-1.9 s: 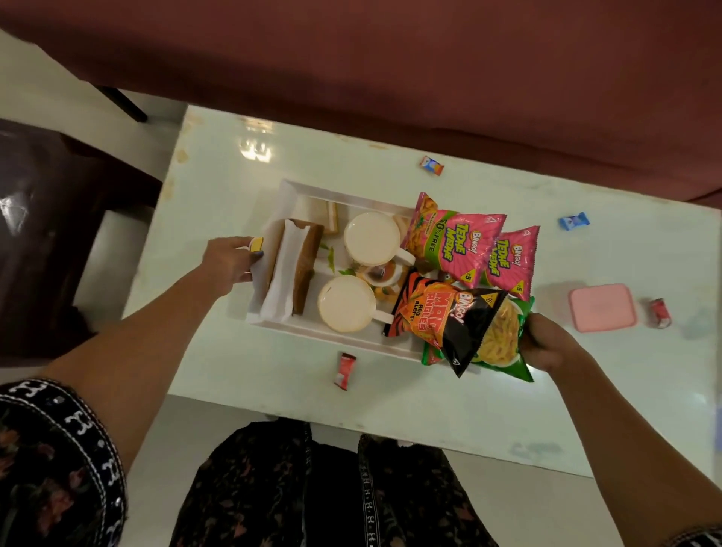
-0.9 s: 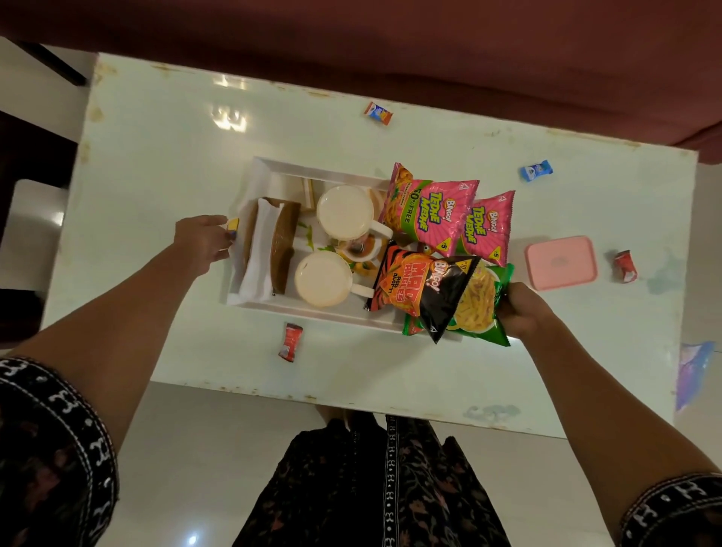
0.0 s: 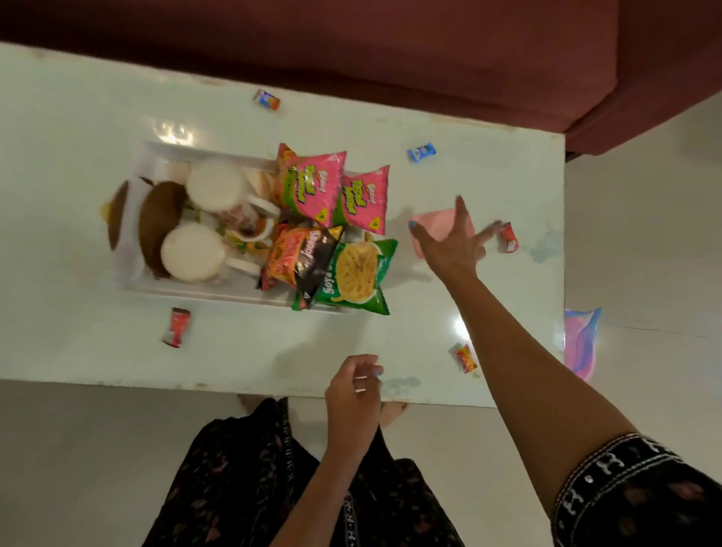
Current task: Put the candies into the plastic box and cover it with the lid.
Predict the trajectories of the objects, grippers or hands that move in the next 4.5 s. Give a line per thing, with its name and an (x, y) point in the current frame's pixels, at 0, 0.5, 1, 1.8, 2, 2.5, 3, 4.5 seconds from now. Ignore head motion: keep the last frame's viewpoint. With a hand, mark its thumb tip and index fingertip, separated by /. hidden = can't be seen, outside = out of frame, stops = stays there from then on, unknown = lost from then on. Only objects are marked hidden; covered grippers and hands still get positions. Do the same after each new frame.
pink lid: (438, 229) (435, 271) (433, 310) (507, 285) (502, 294) stops
clear plastic box: (435, 237) (431, 282) (422, 333) (427, 313) (430, 306) (423, 288) stops
red wrapped candy: (177, 327) (177, 327) (177, 327) (177, 327) (177, 327) (177, 327) (225, 322) (418, 281)
orange wrapped candy: (466, 359) (466, 359) (466, 359) (466, 359) (466, 359) (466, 359) (442, 356) (434, 272)
left hand: (374, 375)/(384, 359) (403, 336)/(409, 338) (411, 308)/(420, 318) (405, 307)/(423, 315) (406, 305)/(423, 316) (221, 341)/(178, 338) (227, 334)/(226, 324) (426, 309)/(428, 297)
right hand: (410, 223)/(451, 203) (407, 290)/(433, 253) (415, 319)/(433, 277) (471, 296)/(490, 290) (453, 306)/(454, 300) (449, 352)/(468, 338) (439, 361)/(440, 350) (505, 248)/(493, 238)

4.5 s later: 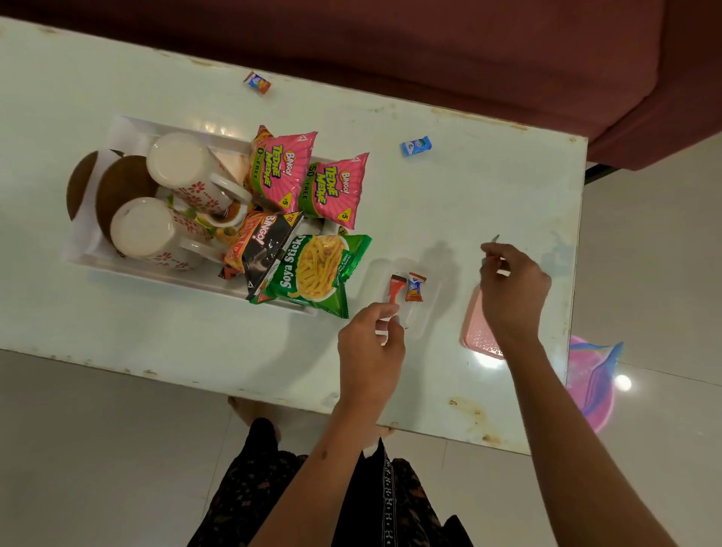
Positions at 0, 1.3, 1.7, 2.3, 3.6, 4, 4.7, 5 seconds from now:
pink lid: (481, 325) (481, 325) (481, 325) (481, 325) (481, 325) (497, 312) (434, 314) (420, 310)
clear plastic box: (404, 298) (404, 298) (404, 298) (404, 298) (404, 298) (407, 296) (403, 315) (407, 320)
red wrapped candy: (500, 263) (407, 317) (407, 317) (407, 317) (407, 317) (407, 317) hidden hidden
blue wrapped candy: (416, 147) (410, 146) (397, 173) (396, 174) (417, 286) (421, 291) hidden hidden
blue and orange wrapped candy: (257, 82) (257, 82) (263, 88) (273, 96) (406, 291) (404, 300) hidden hidden
left hand: (392, 319)/(398, 306) (288, 104)/(298, 90) (264, 86)/(271, 61) (269, 94)/(264, 95) (412, 297)/(404, 290) (400, 309)/(382, 266) (381, 334)/(389, 310) (385, 325)/(393, 305)
right hand: (495, 259)/(483, 247) (370, 195)/(397, 156) (369, 209)/(384, 180) (367, 209)/(386, 179) (427, 293)/(419, 276) (466, 318)/(505, 304) (401, 321)/(440, 299) (396, 322)/(433, 297)

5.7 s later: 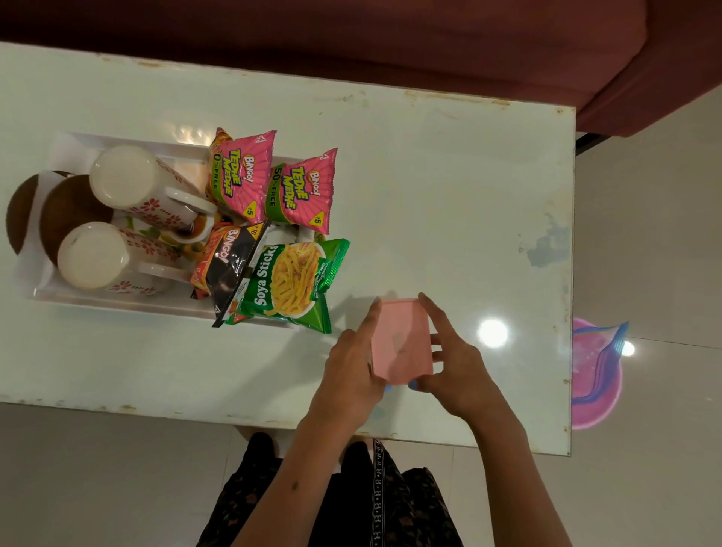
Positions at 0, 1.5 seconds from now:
pink lid: (402, 341) (369, 257)
clear plastic box: (398, 347) (365, 265)
left hand: (390, 381)/(377, 295) (295, 371)/(305, 353)
right hand: (408, 382)/(420, 293) (385, 276)/(391, 261)

